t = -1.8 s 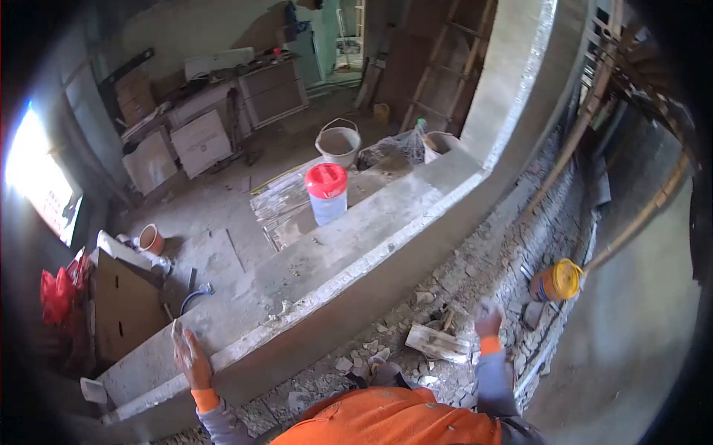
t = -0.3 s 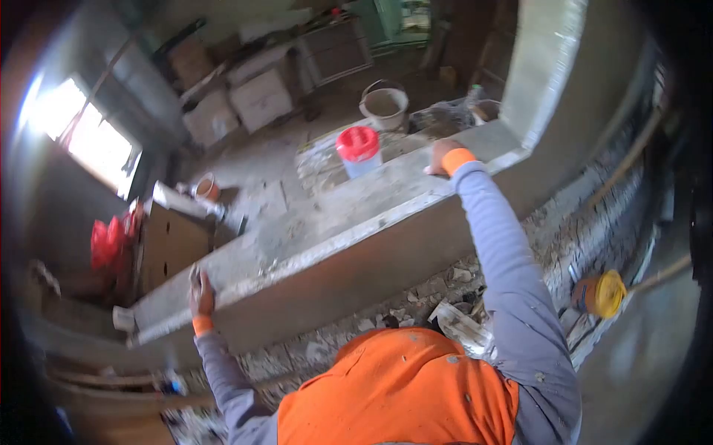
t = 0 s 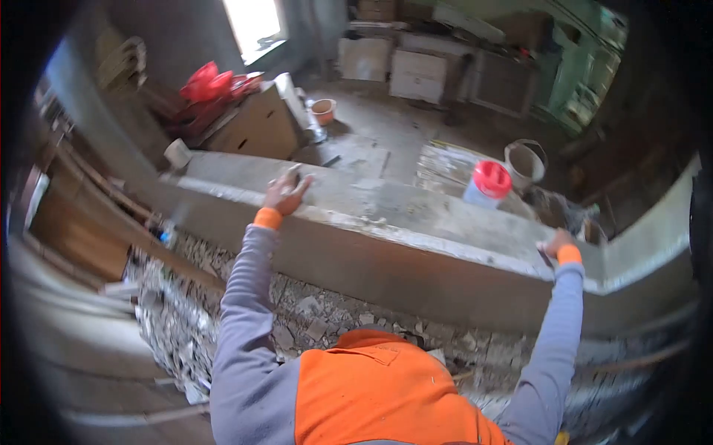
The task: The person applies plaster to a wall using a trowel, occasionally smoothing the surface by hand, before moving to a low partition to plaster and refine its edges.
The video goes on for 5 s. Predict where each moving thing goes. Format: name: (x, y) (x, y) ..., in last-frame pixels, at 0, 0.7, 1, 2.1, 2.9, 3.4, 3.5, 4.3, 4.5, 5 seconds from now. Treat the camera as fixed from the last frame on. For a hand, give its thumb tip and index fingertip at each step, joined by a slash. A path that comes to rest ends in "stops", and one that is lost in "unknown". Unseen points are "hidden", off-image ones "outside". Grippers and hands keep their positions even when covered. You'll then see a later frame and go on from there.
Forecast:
right hand: (537, 248)/(557, 236) (496, 203)/(502, 211) (499, 192)/(503, 207) (451, 187)/(459, 191) (453, 184)/(463, 187) stops

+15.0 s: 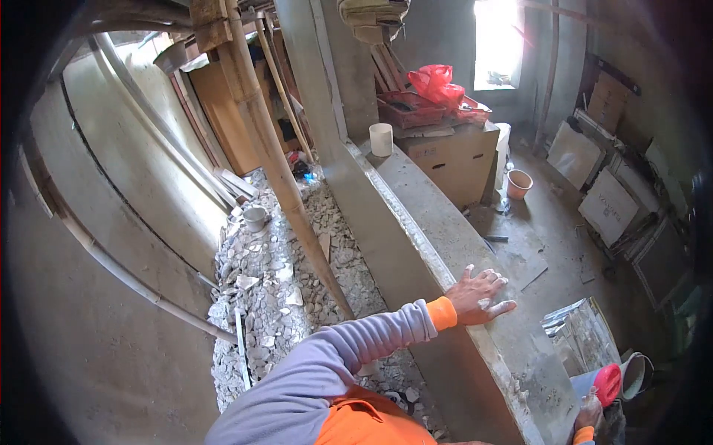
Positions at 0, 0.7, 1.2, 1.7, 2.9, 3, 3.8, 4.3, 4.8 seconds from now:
right hand: (591, 391)/(586, 400) (595, 388)/(585, 400) (595, 388)/(587, 398) (597, 377)/(593, 380) (600, 386)/(597, 382) (610, 381)/(606, 380) (594, 387)/(587, 398) stops

